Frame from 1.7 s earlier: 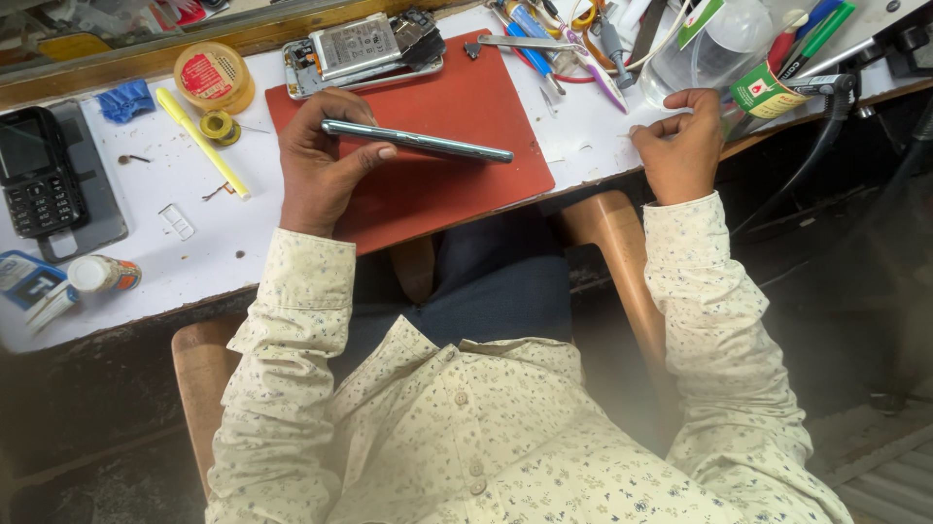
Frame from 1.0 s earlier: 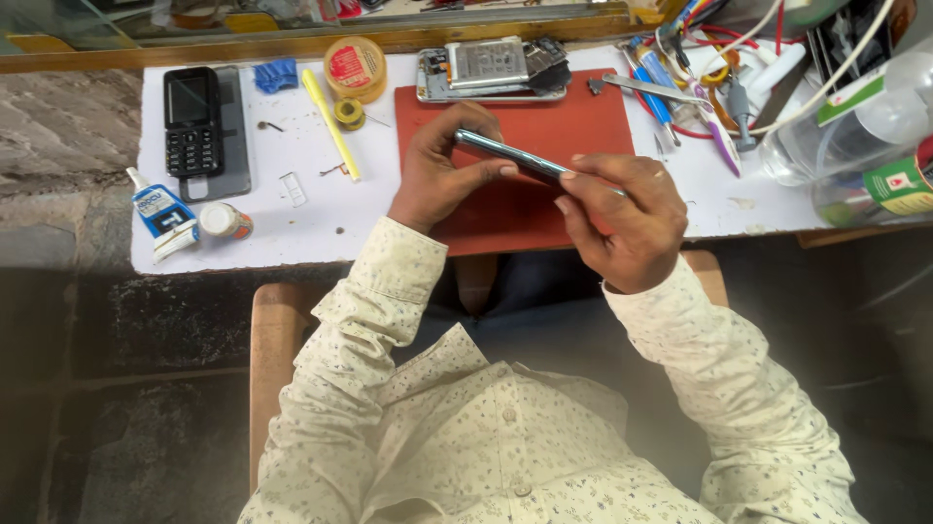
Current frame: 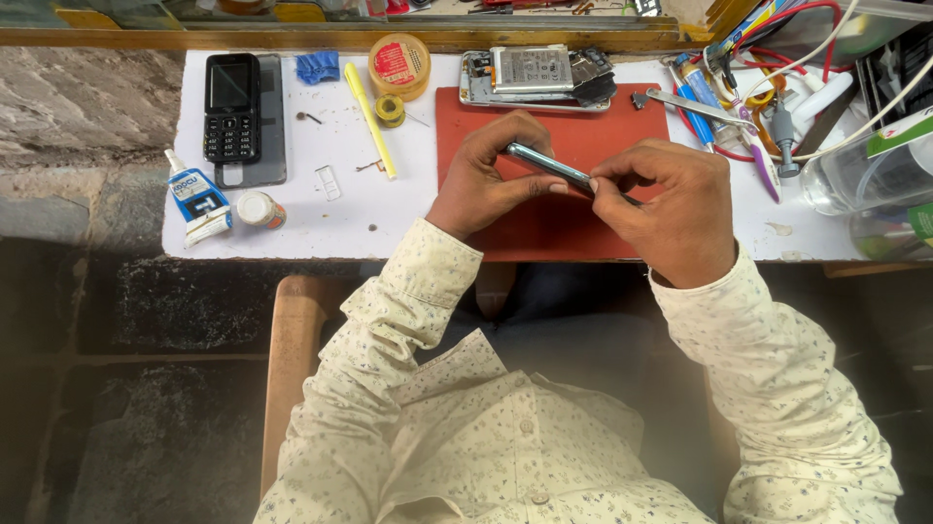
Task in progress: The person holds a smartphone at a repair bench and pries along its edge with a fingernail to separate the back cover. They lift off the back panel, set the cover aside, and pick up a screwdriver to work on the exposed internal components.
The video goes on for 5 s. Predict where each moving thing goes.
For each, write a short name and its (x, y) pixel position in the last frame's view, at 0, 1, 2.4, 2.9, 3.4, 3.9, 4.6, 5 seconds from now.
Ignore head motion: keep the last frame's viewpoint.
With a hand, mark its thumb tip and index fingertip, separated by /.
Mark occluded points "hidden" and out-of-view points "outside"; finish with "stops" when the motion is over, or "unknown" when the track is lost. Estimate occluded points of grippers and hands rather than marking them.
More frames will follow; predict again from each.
left hand: (562, 191)/(544, 158) (560, 161)/(538, 135) (554, 177)/(544, 151) (546, 193)/(538, 164) (542, 176)/(532, 154) (547, 170)/(543, 150) (561, 151)/(553, 145) (562, 153)/(553, 148)
right hand: (602, 182)/(601, 172) (605, 167)/(602, 147) (606, 191)/(613, 166) (603, 194)/(611, 175) (605, 186)/(608, 169) (597, 186)/(601, 164) (600, 181)/(604, 160) (600, 182)/(604, 157)

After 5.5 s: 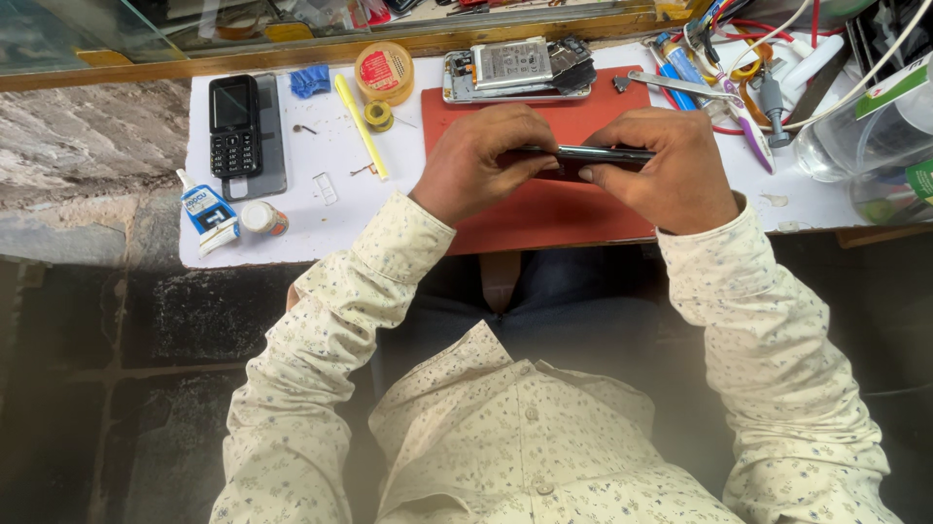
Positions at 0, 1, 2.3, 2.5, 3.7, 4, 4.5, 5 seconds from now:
left hand: (552, 165)/(546, 145) (561, 183)/(553, 154) (572, 176)/(566, 151) (573, 169)/(566, 145) (566, 159)/(554, 143) (552, 158)/(545, 122) (556, 159)/(556, 142) (554, 161)/(555, 142)
right hand: (590, 173)/(589, 152) (598, 182)/(598, 162) (612, 167)/(595, 149) (614, 163)/(596, 146) (614, 155)/(609, 136) (605, 155)/(609, 125) (568, 160)/(575, 142) (568, 158)/(572, 144)

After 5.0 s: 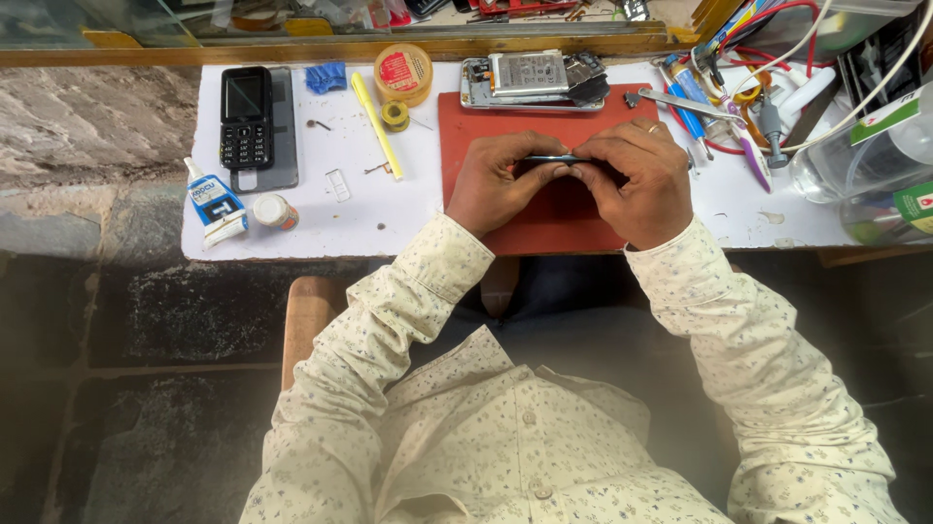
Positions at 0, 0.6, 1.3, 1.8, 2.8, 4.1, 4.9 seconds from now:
dark smartphone with glossy blue frame: (583, 162) (598, 173) (596, 150) (595, 150) (604, 109) (615, 119) (555, 147)
left hand: (562, 170)/(563, 152) (556, 176)/(559, 151) (550, 145)/(544, 116) (543, 139)/(535, 114) (555, 141)/(566, 109) (525, 151)/(481, 110) (521, 140)/(498, 120)
right hand: (576, 168)/(582, 155) (615, 191)/(626, 165) (616, 170)/(632, 145) (613, 165)/(642, 138) (529, 153)/(675, 71) (595, 129)/(701, 81) (594, 147)/(609, 108)

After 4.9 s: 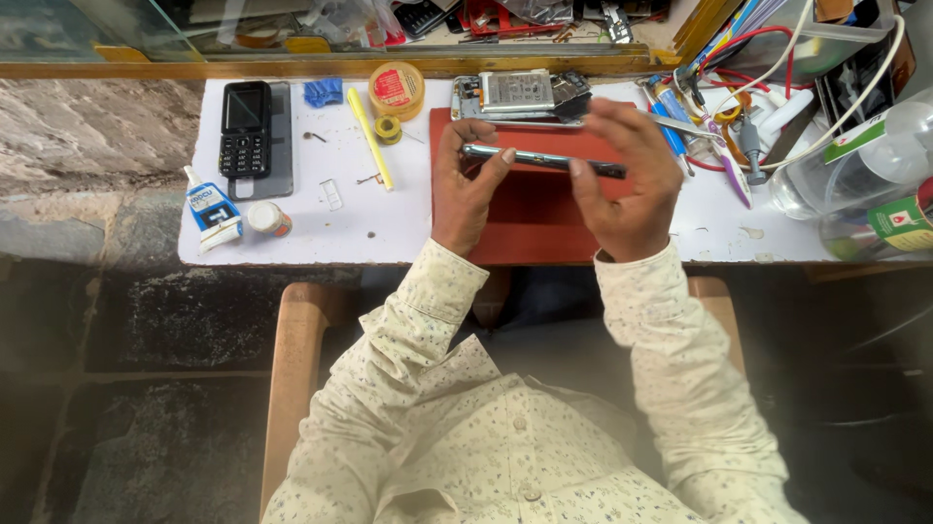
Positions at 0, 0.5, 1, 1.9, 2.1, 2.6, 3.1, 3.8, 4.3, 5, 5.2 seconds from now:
dark smartphone with glossy blue frame: (544, 160) (548, 151) (551, 148) (548, 151) (547, 151) hidden hidden hidden (534, 139) (594, 89) (580, 93)
left hand: (511, 153)/(490, 134) (529, 164)/(509, 120) (545, 170)/(515, 125) (537, 158)/(514, 132) (542, 163)/(515, 127) (563, 178)/(505, 113) (574, 182)/(469, 93) (558, 169)/(435, 94) (533, 133)/(480, 101) (550, 156)/(562, 122) (538, 187)/(547, 143)
right hand: (580, 160)/(593, 123) (551, 154)/(549, 143) (541, 143)/(552, 143) (519, 146)/(542, 160) (518, 146)/(544, 157) (516, 160)/(533, 134) (497, 153)/(507, 117) (485, 154)/(510, 123) (527, 162)/(537, 95) (583, 114)/(573, 70) (570, 121)/(561, 83)

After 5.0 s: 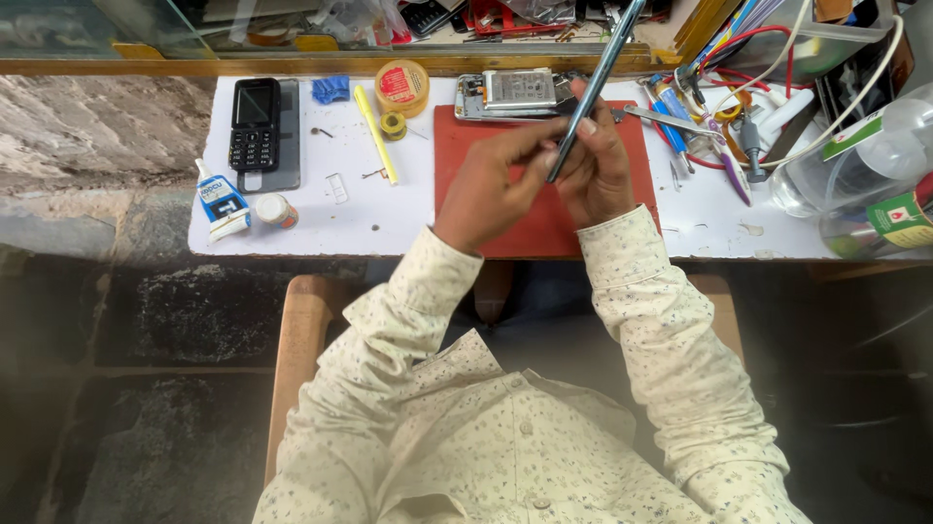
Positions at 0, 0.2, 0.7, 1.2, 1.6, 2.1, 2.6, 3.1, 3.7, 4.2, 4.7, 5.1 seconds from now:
dark smartphone with glossy blue frame: (595, 87) (582, 91) (576, 96) (580, 94) (588, 98) (574, 119) (574, 119) (573, 124) (570, 135) stops
left hand: (552, 153)/(564, 119) (540, 184)/(549, 140) (535, 183)/(543, 130) (536, 179)/(542, 125) (555, 165)/(544, 128) (530, 182)/(545, 140) (524, 182)/(528, 148) (514, 185)/(515, 155) (513, 184)/(511, 158) (507, 186)/(505, 163) (503, 182)/(503, 163) (511, 183)/(511, 164)
right hand: (584, 111)/(575, 68) (571, 118)/(564, 82) (564, 111)/(554, 104) (562, 111)/(553, 103) (552, 116)/(547, 120) (574, 119)/(561, 133) (561, 130)/(553, 142) (552, 141)/(548, 147) (542, 148)/(538, 155) (537, 155)/(530, 163) (532, 153)/(532, 153) (531, 149)/(538, 149)

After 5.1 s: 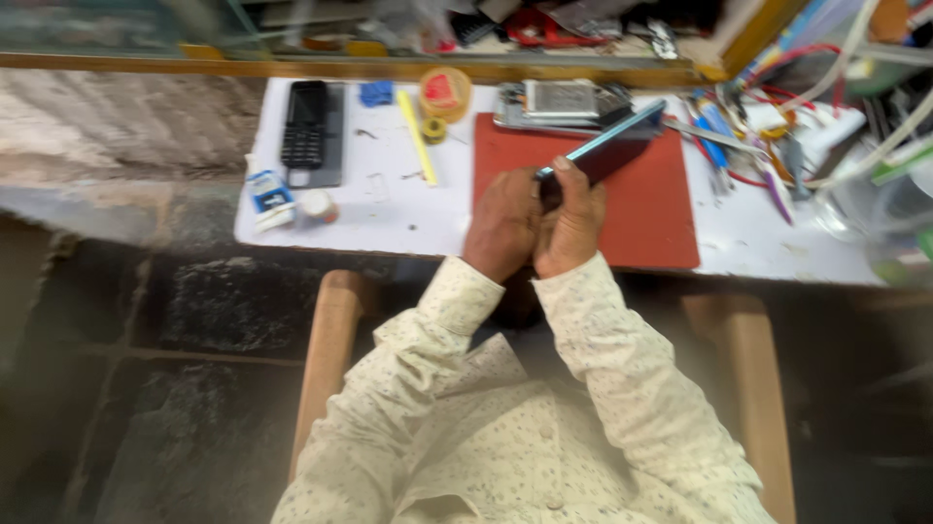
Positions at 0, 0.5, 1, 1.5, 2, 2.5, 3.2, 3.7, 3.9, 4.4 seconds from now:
dark smartphone with glossy blue frame: (601, 147) (629, 117) (637, 110) (609, 109) (593, 119) (592, 121) (579, 129) (574, 131) (572, 132) (593, 140)
left hand: (542, 189)/(543, 171) (591, 181)/(577, 168) (602, 149)/(611, 114) (582, 154)/(585, 113) (566, 147)/(562, 104) (560, 150)/(563, 109) (546, 133)/(547, 112) (541, 119)/(539, 124) (537, 113)/(538, 111) (564, 119)/(563, 103)
right hand: (565, 157)/(571, 157) (609, 114)/(619, 110) (606, 162)/(636, 103) (588, 176)/(610, 97) (562, 186)/(599, 111) (553, 177)/(608, 109) (542, 192)/(599, 119) (553, 201)/(597, 123) (549, 202)/(601, 119) (571, 212)/(605, 113)

